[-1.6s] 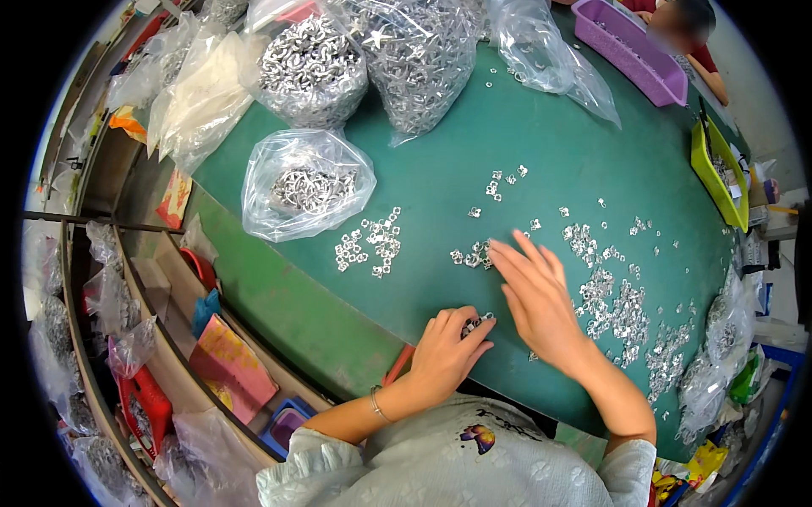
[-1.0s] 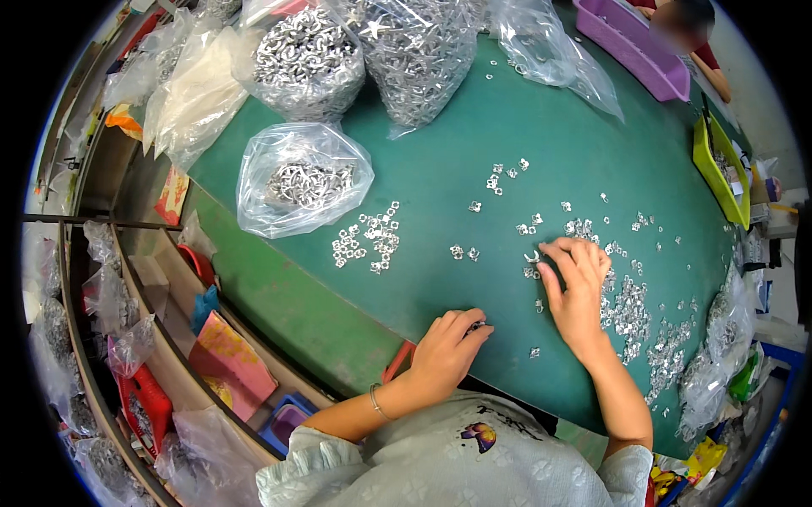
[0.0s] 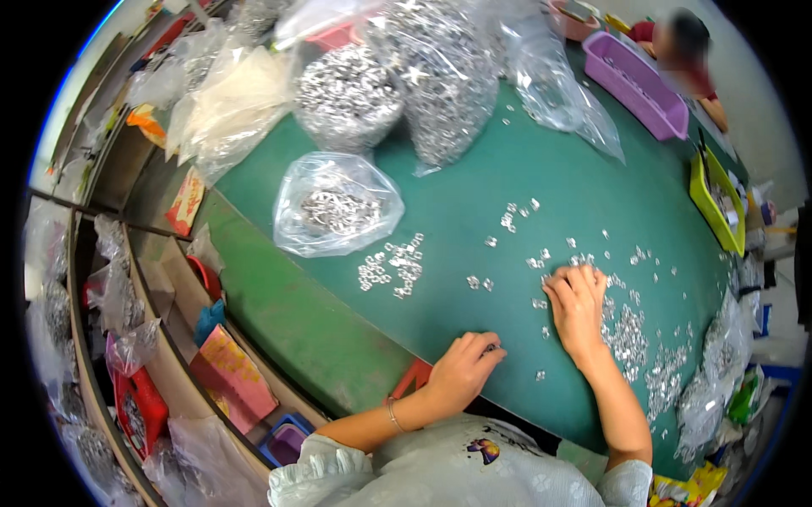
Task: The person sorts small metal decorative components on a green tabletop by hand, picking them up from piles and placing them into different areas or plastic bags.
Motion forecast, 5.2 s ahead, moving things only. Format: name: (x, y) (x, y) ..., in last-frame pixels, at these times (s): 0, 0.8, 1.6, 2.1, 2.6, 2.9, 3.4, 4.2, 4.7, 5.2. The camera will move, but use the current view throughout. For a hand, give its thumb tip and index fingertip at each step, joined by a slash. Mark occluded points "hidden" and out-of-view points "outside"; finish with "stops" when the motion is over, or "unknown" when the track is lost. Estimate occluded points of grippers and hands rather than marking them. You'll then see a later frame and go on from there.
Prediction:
left hand: (491, 360)/(500, 351) (493, 362)/(503, 350) (434, 313)/(440, 302) (394, 273)/(390, 255) (402, 274)/(406, 257) (398, 272)/(404, 254) (410, 271)/(415, 258) (411, 281)/(417, 273) (409, 275)/(411, 266) (401, 264)/(407, 255)
right hand: (548, 289)/(549, 282) (554, 276)/(559, 272) (490, 192)/(496, 182) (459, 212)/(457, 201) (454, 269)/(446, 256) (431, 256)/(425, 246) (446, 272)/(452, 260) (463, 271)/(456, 275) (449, 283)/(445, 272) (430, 290)/(428, 279)

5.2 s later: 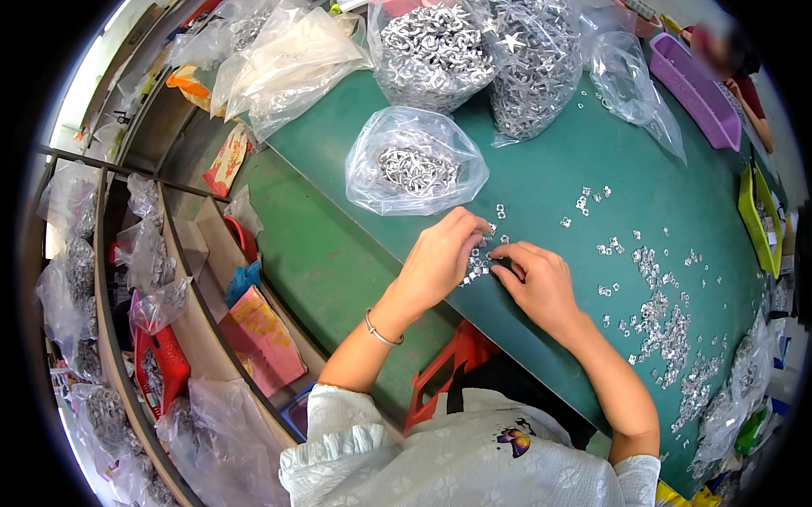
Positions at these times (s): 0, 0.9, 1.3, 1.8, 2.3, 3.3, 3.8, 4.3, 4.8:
handful of small silver pieces: hidden hidden (537, 267) hidden hidden (679, 386) (665, 408) hidden hidden
left hand: (474, 234)/(482, 226) (478, 285)/(473, 269) (474, 276)/(470, 253) (552, 327)/(569, 313) (621, 370)/(644, 376) (639, 340)/(651, 335) (635, 393)/(665, 382) (607, 351)/(637, 333) (643, 370)/(668, 360)
right hand: (500, 265)/(498, 253) (493, 277)/(496, 266) (541, 241)/(535, 252) (551, 283)/(517, 281) (620, 344)/(616, 340) (693, 370)/(687, 369) (680, 388)/(665, 396) (666, 383)/(676, 376) (677, 392)/(687, 379)

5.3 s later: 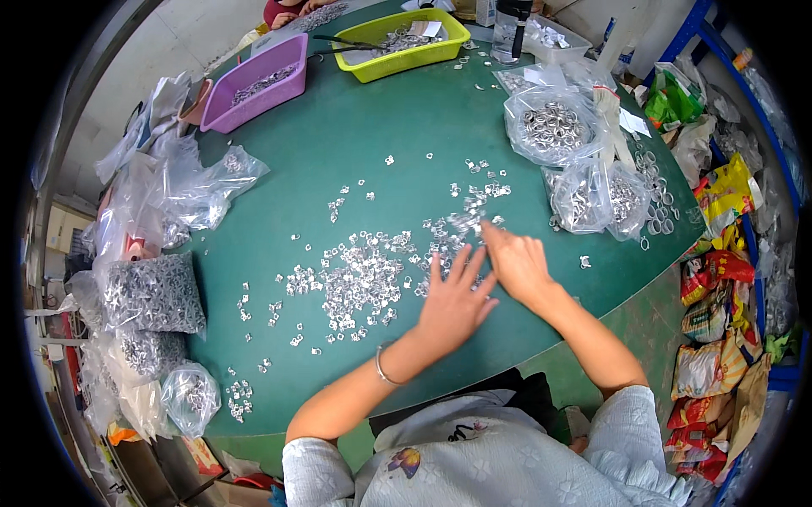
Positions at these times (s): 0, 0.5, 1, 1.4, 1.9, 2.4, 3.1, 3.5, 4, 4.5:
handful of small silver pieces: hidden hidden hidden hidden hidden (566, 303) hidden hidden hidden (456, 305)
silver ring with ornament: (585, 262) (585, 262) (585, 262) (585, 262) (584, 261) (547, 288) (549, 296) (617, 245) stops
left hand: (487, 304)/(491, 274) (491, 211)/(492, 180) (482, 231)/(489, 199) (454, 226)/(466, 204) (511, 230)/(522, 216) (540, 303)/(542, 283) (534, 310)/(536, 289) (534, 276)/(531, 264) (454, 297)/(467, 297) (450, 280)/(473, 278)
right hand: (496, 245)/(486, 218) (550, 271)/(556, 225) (553, 274)/(556, 237) (552, 265)/(544, 225) (576, 272)/(583, 265) (543, 291)/(539, 289) (548, 298)/(548, 300) (614, 255)/(615, 254) (484, 253)/(487, 239) (490, 240)/(486, 248)

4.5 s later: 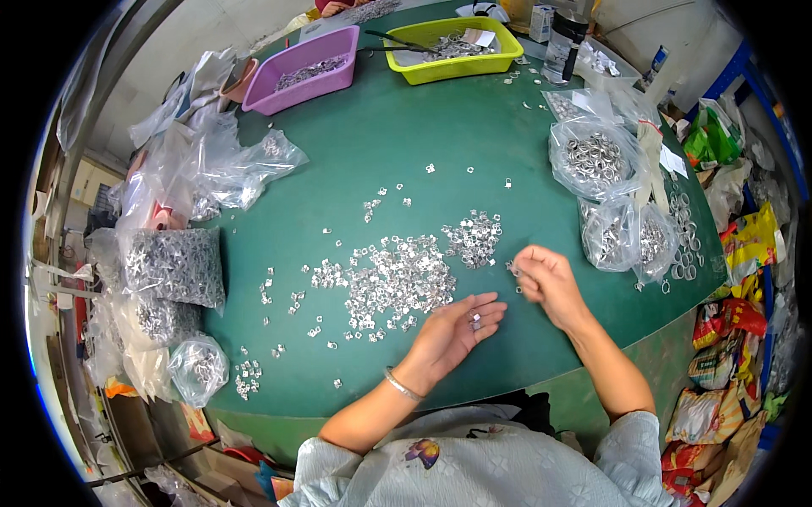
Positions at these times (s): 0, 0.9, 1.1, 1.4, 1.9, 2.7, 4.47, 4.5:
crumpled clear plastic bag: (254, 167) (254, 167) (254, 167) (254, 167) (254, 167) (254, 167) (224, 158) (225, 151)
handful of small silver pieces: (476, 321) (469, 321) (469, 353) (448, 373) (426, 382) hidden hidden hidden
left hand: (473, 296)/(496, 296) (465, 293)/(484, 300) (470, 318)/(473, 342) (447, 348)/(465, 350) (426, 359)/(441, 349) (294, 343)/(302, 339) (310, 271)/(321, 267) (307, 271)/(318, 265)
right hand: (518, 262)/(513, 270) (479, 317)/(475, 306) (474, 264)/(482, 222) (411, 297)/(409, 260) (422, 274)/(416, 232) (356, 349)/(331, 309) (269, 168)/(250, 142) (268, 161)/(254, 135)

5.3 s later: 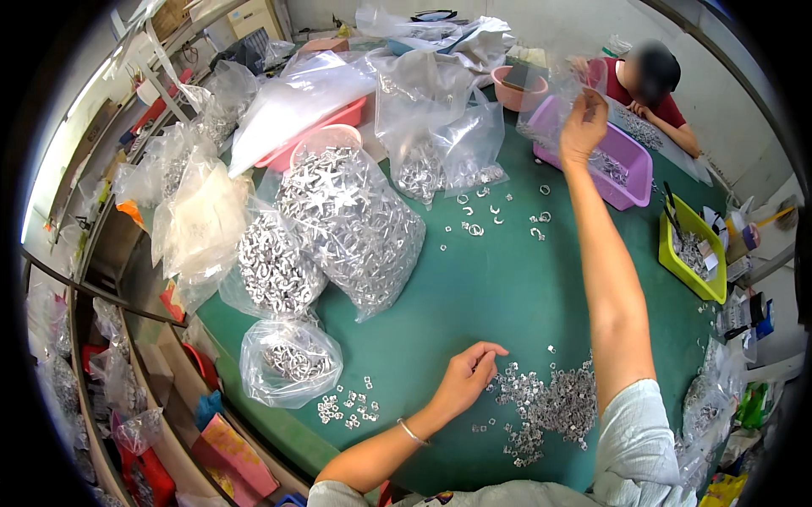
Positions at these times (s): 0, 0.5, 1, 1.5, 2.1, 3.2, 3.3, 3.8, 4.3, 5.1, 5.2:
crumpled clear plastic bag: (552, 95) (513, 141) (508, 151) stops
handful of small silver pieces: hidden hidden hidden hidden hidden hidden (466, 440) hidden hidden (596, 453) (599, 455)
left hand: (494, 353)/(505, 353) (495, 355)/(506, 354) (496, 353)/(507, 354) (494, 348)/(505, 348) (468, 339)/(480, 335) (487, 394)/(497, 391) (468, 415)/(500, 417) (544, 471)/(558, 441) unknown
right hand: (579, 96)/(584, 89) (553, 139)/(538, 140) (504, 249)/(503, 226) (481, 231)/(475, 214) (448, 264)/(434, 247) (566, 407)/(566, 386) (554, 433)/(554, 415) (547, 427)/(528, 406) (596, 403)/(590, 427) (608, 424)/(598, 442) (607, 425)/(597, 442)

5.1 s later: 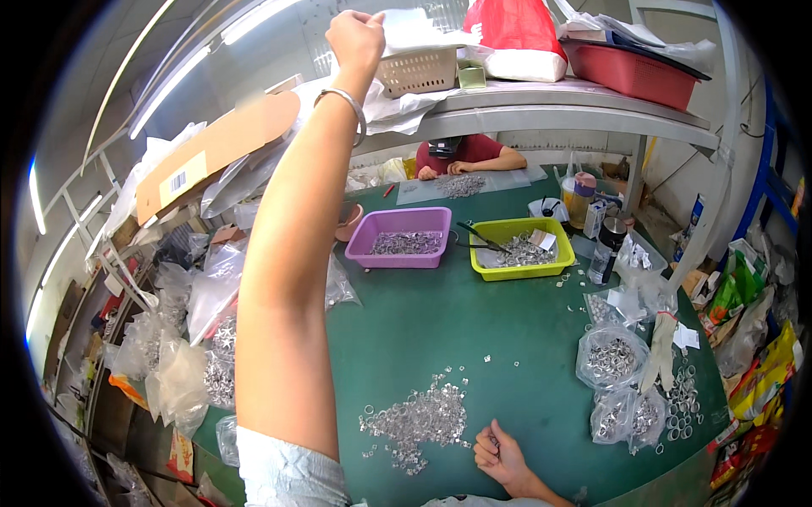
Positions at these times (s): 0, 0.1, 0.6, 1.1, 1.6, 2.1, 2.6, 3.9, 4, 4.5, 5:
small flat clear zip bag: (403, 28) (401, 24) (545, 186) (528, 408) (556, 417) (556, 394) (553, 375) stops
handful of small silver pieces: (496, 446) (497, 446) (503, 447) (534, 447) (563, 446) (557, 403) (548, 363) (537, 355) stops
left hand: (380, 19)/(370, 23) (378, 9)/(363, 11) (465, 208)/(487, 203) (517, 450)/(518, 444) (530, 432)/(534, 425) (532, 406)/(536, 402) (548, 354)/(551, 349) (430, 480)/(438, 459) (418, 480)/(430, 459) (419, 466)/(424, 447) (424, 484)/(439, 461)
right hand: (496, 420)/(485, 436) (495, 421)/(485, 436) (514, 416)/(488, 420) (527, 436)/(511, 440) (546, 434)/(545, 449) (546, 425)/(535, 434) (556, 359)/(553, 348) (478, 467)/(469, 445) (466, 469)/(456, 447) (481, 466)/(469, 449) outside/(481, 484)

